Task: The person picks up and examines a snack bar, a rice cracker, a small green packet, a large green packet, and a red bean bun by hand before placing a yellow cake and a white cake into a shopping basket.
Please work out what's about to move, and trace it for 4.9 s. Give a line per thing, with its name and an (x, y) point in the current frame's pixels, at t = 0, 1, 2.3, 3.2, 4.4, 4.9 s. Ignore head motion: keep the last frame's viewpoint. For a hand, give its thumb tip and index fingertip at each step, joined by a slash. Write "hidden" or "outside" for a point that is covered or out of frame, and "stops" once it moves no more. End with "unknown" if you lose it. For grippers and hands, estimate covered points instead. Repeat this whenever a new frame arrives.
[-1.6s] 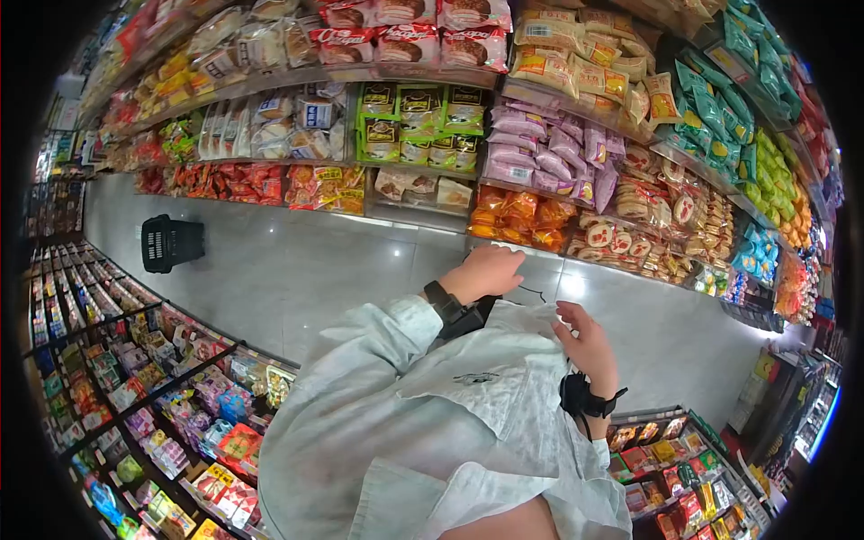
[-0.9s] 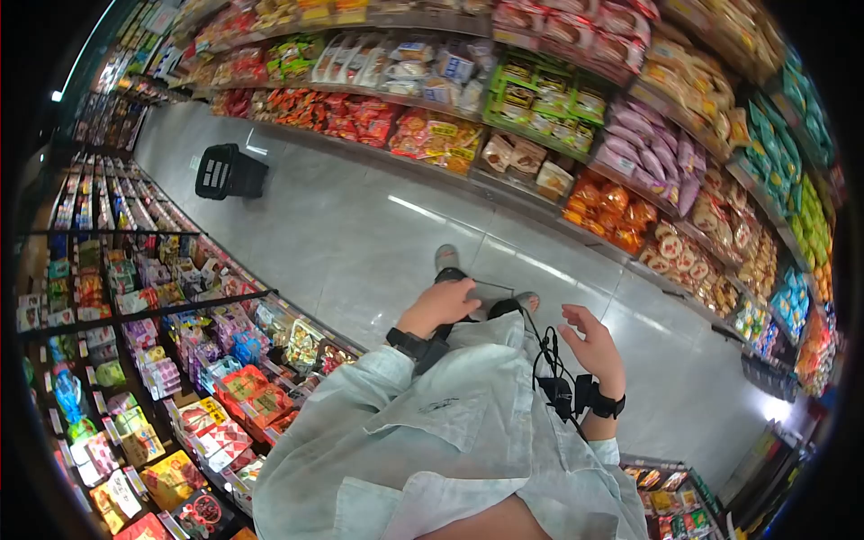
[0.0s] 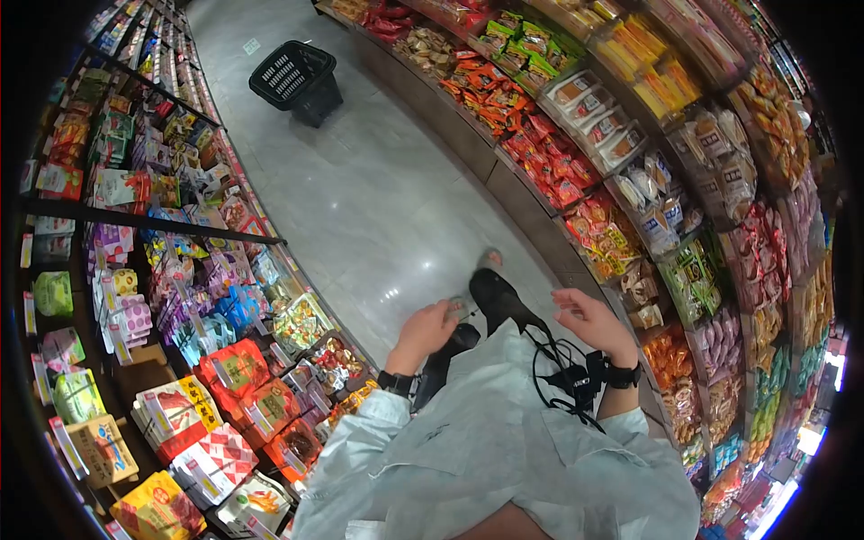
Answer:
small orange wrapped cake: hidden hidden (408, 1) (298, 62) (305, 56) (305, 56)
left hand: (455, 321)/(448, 306) (359, 164)/(351, 170) (287, 31)/(284, 37) (253, 13)/(256, 12) outside outside
right hand: (558, 316)/(556, 295) (422, 63)/(421, 63) outside outside outside outside

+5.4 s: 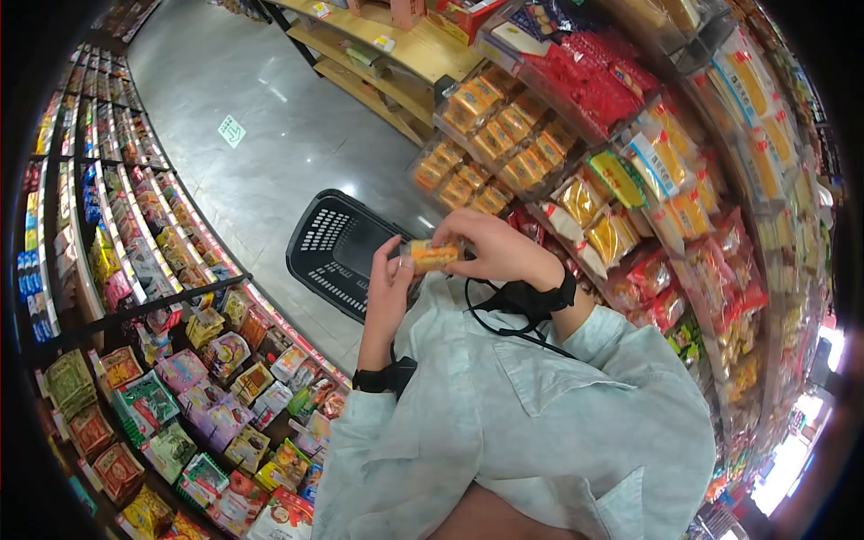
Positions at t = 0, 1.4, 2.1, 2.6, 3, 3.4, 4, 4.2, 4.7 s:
small orange wrapped cake: (435, 254) hidden hidden (380, 275) stops
yellow cake packet with white edge: (609, 242) (609, 242) (597, 235) (604, 259) (489, 315) (365, 327) (378, 263) stops
left hand: (409, 259)/(404, 241) (393, 297)/(400, 292) (562, 281)/(558, 273) (550, 302)/(545, 283) (466, 325)/(466, 293) (343, 343)/(336, 321) (332, 338)/(328, 320) (358, 337)/(359, 324) (448, 369)/(451, 355)
right hand: (451, 264)/(442, 242) (535, 353)/(540, 335) (611, 257)/(626, 230) (619, 282)/(632, 259) (511, 336)/(515, 299) (373, 349)/(363, 311) (406, 344)/(405, 323) (442, 357)/(444, 338) (526, 383)/(529, 368)

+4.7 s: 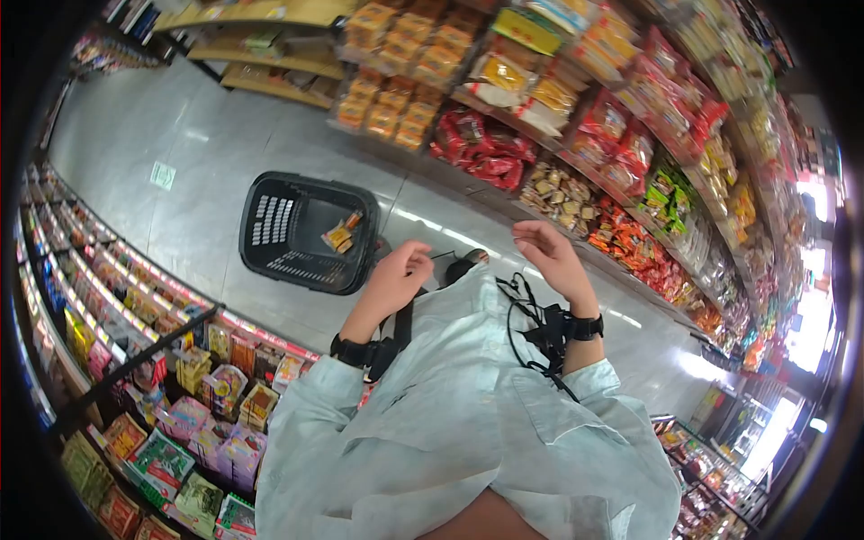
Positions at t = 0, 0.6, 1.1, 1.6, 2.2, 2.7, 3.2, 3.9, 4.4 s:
white and blue sandwich cake packet: (564, 11) (564, 11) (564, 11) (564, 11) (564, 11) (575, 13) (487, 184) (433, 287) (337, 301)
left hand: (429, 266)/(427, 252) (514, 270)/(510, 257) (502, 240)/(499, 227) (407, 222)/(405, 213) (418, 187)/(410, 181) (419, 191)/(410, 185) (472, 201)/(466, 172) (406, 305)/(408, 291) (310, 333)/(305, 315)
right hand: (521, 245)/(517, 229) (594, 256)/(590, 243) (577, 267)/(575, 254) (545, 208)/(544, 194) (582, 19)/outside (600, 24)/(605, 20) (527, 184)/(535, 149) (463, 298)/(467, 270) (381, 320)/(376, 281)

